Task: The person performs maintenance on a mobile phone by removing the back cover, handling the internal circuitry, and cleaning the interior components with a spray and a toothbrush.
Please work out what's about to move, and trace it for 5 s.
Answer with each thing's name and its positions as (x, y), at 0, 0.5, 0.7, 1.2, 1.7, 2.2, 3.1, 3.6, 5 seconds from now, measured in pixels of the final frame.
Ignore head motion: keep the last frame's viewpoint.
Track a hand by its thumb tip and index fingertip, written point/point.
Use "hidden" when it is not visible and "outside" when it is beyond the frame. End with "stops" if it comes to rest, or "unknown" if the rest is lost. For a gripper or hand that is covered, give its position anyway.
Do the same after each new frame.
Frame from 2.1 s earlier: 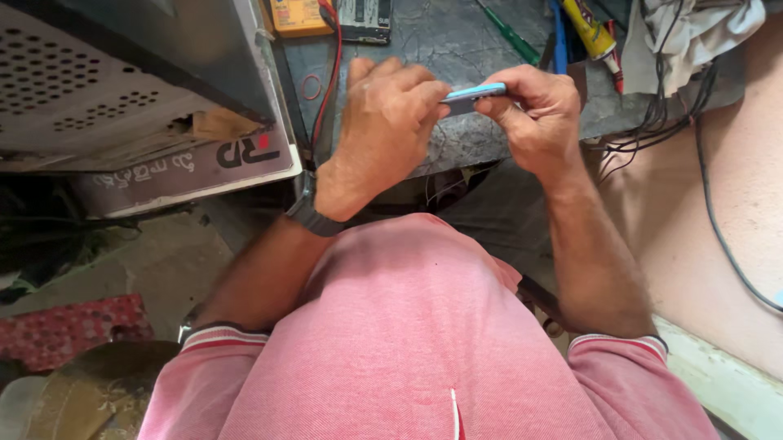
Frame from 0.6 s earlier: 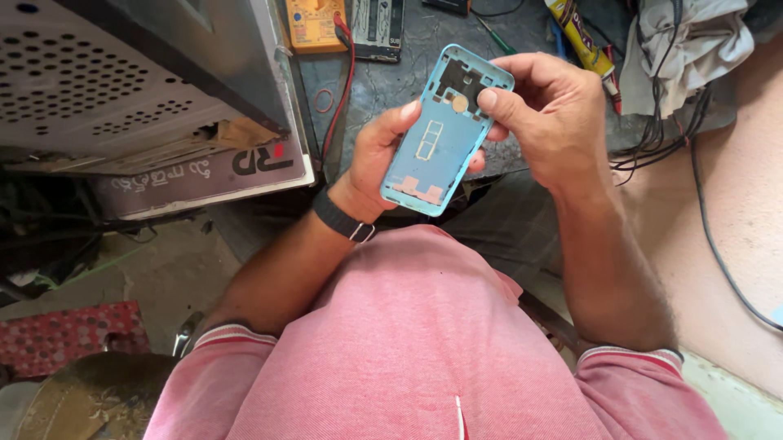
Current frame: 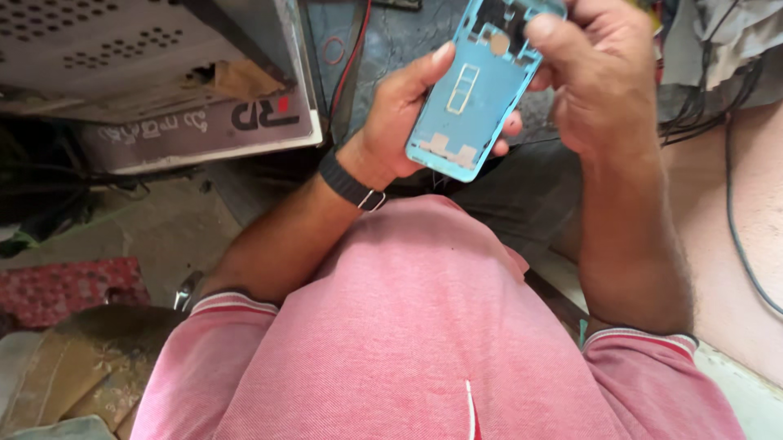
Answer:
light blue phone back cover: (482, 83) (463, 64) (463, 58) (476, 70) (485, 88) (490, 63) (486, 74) (482, 83) (483, 83)
left hand: (439, 44)/(506, 57) (420, 29)/(488, 34) (409, 34)/(477, 31) (427, 44)/(498, 39) (443, 61)/(511, 57) (486, 77)/(454, 10) (446, 79)/(444, 63) (458, 79)/(455, 64) (471, 71)/(468, 46)
right hand: (538, 24)/(530, 14) (510, 82)/(555, 30) (480, 117)/(498, 95) (475, 110)/(503, 66) (525, 40)/outside (525, 60)/(537, 24) (516, 64)/(532, 36) (491, 81)/(505, 72) (506, 65)/(513, 54)

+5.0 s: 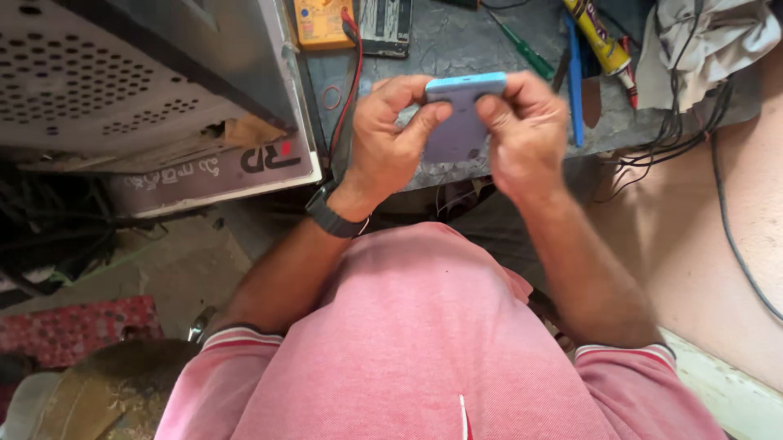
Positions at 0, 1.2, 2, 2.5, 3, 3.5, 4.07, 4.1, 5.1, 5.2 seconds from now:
light blue phone back cover: (461, 116) (462, 107) (481, 105) (476, 105) (459, 79) (476, 80) (482, 72) (483, 73) (465, 113) (471, 113)
left hand: (449, 107)/(444, 85) (453, 111)/(445, 111) (459, 109)/(451, 96) (439, 69)/(446, 51) (433, 71)/(440, 60) (426, 55)/(451, 58) (435, 47)/(449, 48) (435, 45)/(447, 45) (429, 52)/(490, 31) (420, 57)/(499, 56)
right hand: (481, 99)/(488, 89) (473, 103)/(484, 94) (504, 110)/(518, 92) (510, 105)/(506, 94) (455, 139)/(480, 74) (528, 88)/(456, 77) (533, 86)/(466, 74) (533, 88)/(468, 75) (381, 140)/(413, 16) (403, 87)/outside

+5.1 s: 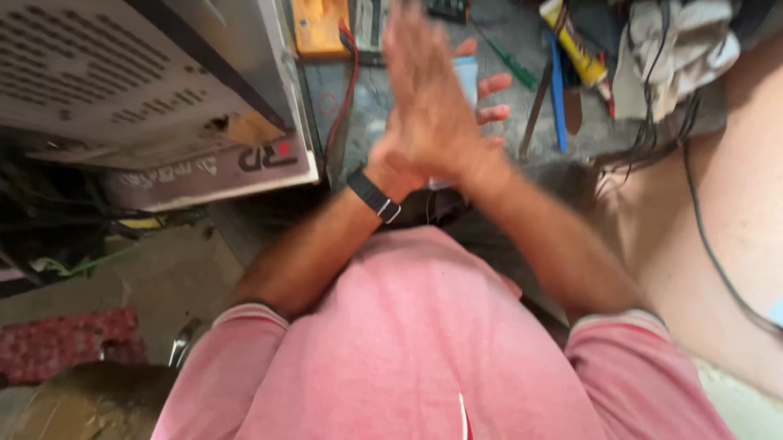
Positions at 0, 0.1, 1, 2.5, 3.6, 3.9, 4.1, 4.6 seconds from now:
light blue phone back cover: (450, 117) (456, 118) (428, 84) (441, 87) (432, 83) stops
left hand: (414, 60)/(471, 40) (406, 66)/(481, 64) (372, 33)/(440, 16) (412, 47)/(439, 43) (397, 42)/(416, 42) (399, 42)/(442, 28) (404, 40)/(444, 27) (414, 43)/(433, 28)
right hand: (370, 143)/(398, 26) (390, 92)/outside (367, 125)/(402, 22) (441, 146)/(479, 87) (451, 115)/(467, 85) (482, 106)/(472, 93) (479, 107)/(470, 93) (496, 99)/(479, 99)

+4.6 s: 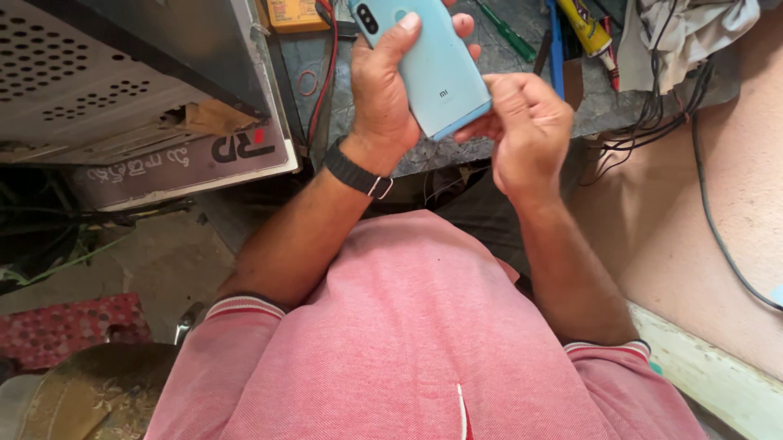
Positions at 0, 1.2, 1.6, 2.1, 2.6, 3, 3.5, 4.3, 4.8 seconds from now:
light blue phone back cover: (428, 64) (439, 54) (421, 58) (458, 76) (459, 109) (462, 120) (446, 86) (432, 100) (440, 102)
left hand: (408, 22)/(430, 3) (407, 32)/outside (407, 52)/outside (431, 64)/(449, 49) (436, 75)/(445, 69) (445, 91)/(447, 94) (428, 62)/(423, 41) (388, 33)/(457, 1) (393, 32)/(475, 6)
right hand: (500, 84)/(482, 83) (453, 113)/(467, 98) (426, 134)/(430, 116) (476, 84)/(479, 85) (470, 67)/(465, 62) (468, 53)/(470, 56) (449, 95)/(444, 80) (384, 150)/(403, 36) (411, 34)/(472, 27)

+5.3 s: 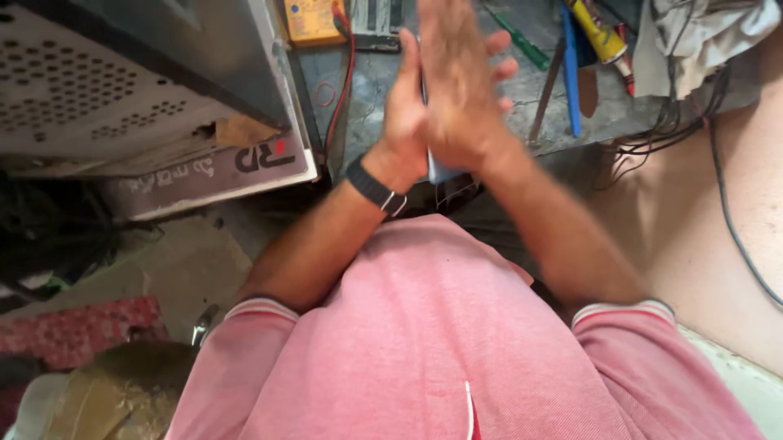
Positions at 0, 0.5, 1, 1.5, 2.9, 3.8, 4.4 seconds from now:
light blue phone back cover: (450, 105) (405, 74) (427, 64) (445, 78) (411, 98) (447, 108) (430, 99)
left hand: (399, 34)/(473, 6) (374, 24)/(422, 25) (383, 16)/(384, 13) (394, 59)/(414, 19) (386, 60)/(405, 31) (416, 74)/(418, 57) (405, 67)/(414, 52)
right hand: (402, 89)/(434, 9) (391, 161)/(422, 65) (469, 114)/(476, 86) (519, 80)/(508, 70) (427, 162)/(433, 131) (469, 142)/(470, 120) (443, 137)/(445, 104)

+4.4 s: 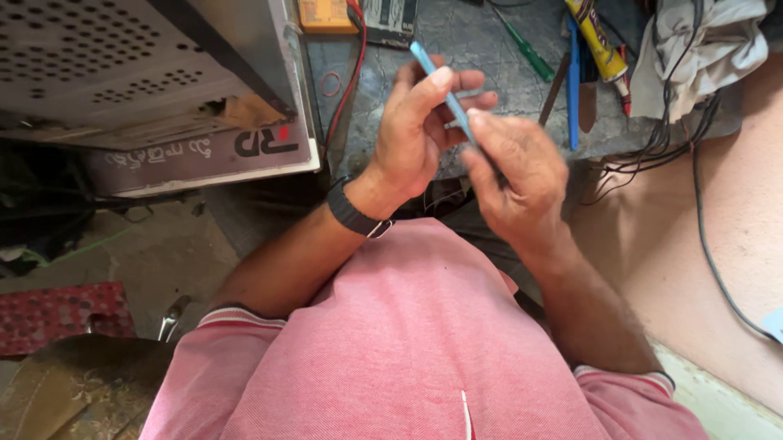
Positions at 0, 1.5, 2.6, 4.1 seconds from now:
light blue phone back cover: (456, 110) (474, 133) (488, 137) (497, 112)
left hand: (436, 76)/(442, 63) (478, 145)/(505, 102) (494, 149)/(472, 149) (461, 121)/(458, 116)
right hand: (466, 148)/(475, 117) (496, 124)/(516, 67) (519, 143)/(514, 118) (524, 107)/(529, 90)

